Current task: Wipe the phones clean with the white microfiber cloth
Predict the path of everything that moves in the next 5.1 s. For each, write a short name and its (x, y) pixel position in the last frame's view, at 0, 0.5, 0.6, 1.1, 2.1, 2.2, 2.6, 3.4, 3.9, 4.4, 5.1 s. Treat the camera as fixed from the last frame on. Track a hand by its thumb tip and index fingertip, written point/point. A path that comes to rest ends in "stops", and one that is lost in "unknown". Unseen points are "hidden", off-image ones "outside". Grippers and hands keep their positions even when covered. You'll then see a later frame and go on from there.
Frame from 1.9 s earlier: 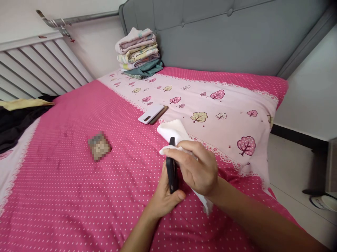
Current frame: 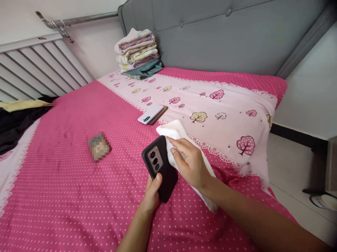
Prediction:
black phone: (160, 169) (155, 167) (154, 168) (142, 166) (136, 165) (136, 165) (136, 165) (148, 166) (162, 172) (163, 173) (156, 170)
small white wipe: (171, 152) (169, 161) (168, 162) (166, 168) (159, 165) (159, 164) (151, 176) (159, 158) (167, 144) (162, 144) (159, 157)
left hand: (157, 172)/(163, 159) (148, 164)/(161, 157) (145, 162)/(160, 155) (128, 161)/(146, 149) (117, 165)/(137, 149) (117, 165)/(137, 149) (116, 164)/(139, 149) (132, 164)/(156, 153) (149, 170)/(165, 160) (151, 170)/(166, 159) (143, 163)/(160, 157)
right hand: (176, 149)/(165, 137) (171, 157)/(164, 150) (171, 159)/(164, 153) (170, 167)/(167, 170) (163, 171)/(156, 164) (164, 171)/(155, 163) (158, 180)/(147, 176) (164, 162)/(155, 159) (173, 146)/(164, 139) (170, 151)/(160, 142) (163, 162)/(155, 157)

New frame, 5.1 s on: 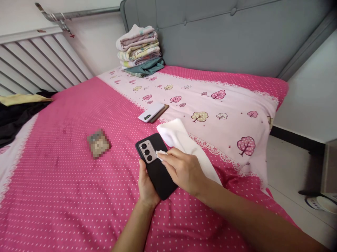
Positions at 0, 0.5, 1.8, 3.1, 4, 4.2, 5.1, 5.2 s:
small white wipe: (161, 155) (151, 167) (164, 145) (154, 166) (158, 159) (161, 156) (151, 172) (152, 168)
right hand: (165, 160)/(157, 154) (158, 173)/(147, 168) (174, 150)/(161, 141) (161, 171)/(150, 166) (164, 163)/(154, 160) (168, 161)/(158, 157) (158, 177)/(147, 174) (159, 173)/(149, 170)

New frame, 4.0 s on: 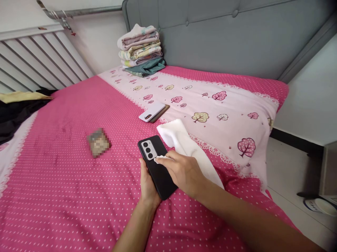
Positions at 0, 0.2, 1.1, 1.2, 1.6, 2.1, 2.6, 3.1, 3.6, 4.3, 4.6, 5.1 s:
small white wipe: (159, 159) (163, 156) (152, 172) (153, 168) (157, 164) (153, 179) (160, 163) (159, 190) (162, 194) (168, 183) (171, 178) (172, 166)
right hand: (165, 162)/(156, 159) (170, 160)/(160, 157) (160, 177)/(148, 174) (161, 173)/(150, 169) (164, 168)/(154, 164) (159, 182)/(150, 182) (165, 167)/(157, 164) (162, 192)/(153, 194) (164, 198)/(155, 202) (170, 189)/(162, 191) (170, 182)/(164, 183) (172, 170)/(165, 169)

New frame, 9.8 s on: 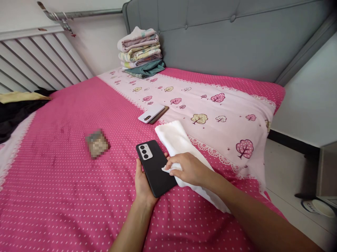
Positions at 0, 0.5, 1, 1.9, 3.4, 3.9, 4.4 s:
black phone: (156, 169) (156, 169) (156, 168) (156, 168) (156, 155) (137, 146) (131, 145)
small white wipe: (172, 167) (172, 167) (172, 168) (172, 168) (171, 160) (172, 109) (135, 134)
large white microfiber cloth: (187, 148) (187, 148) (187, 148) (187, 148) (187, 148) (184, 141) (154, 123)
left hand: (142, 159)/(162, 154) (142, 159)/(162, 153) (143, 159)/(162, 154) (142, 158)/(162, 153) (147, 142)/(166, 145) (127, 138)/(143, 134) (121, 138)/(136, 134)
right hand: (172, 171)/(165, 170) (172, 171)/(165, 170) (172, 171)/(165, 170) (172, 172)/(165, 170) (169, 164)/(163, 162) (172, 109)/(171, 107) (137, 130)/(131, 131)

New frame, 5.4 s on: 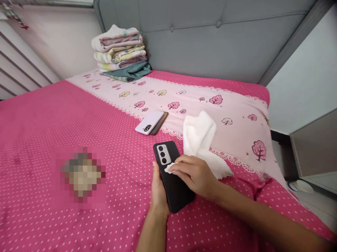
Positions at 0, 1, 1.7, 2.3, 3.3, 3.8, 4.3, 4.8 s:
small white wipe: (170, 168) (165, 180) (173, 166) stops
right hand: (177, 169)/(169, 171) (171, 179)/(164, 184) (176, 167)/(169, 167) stops

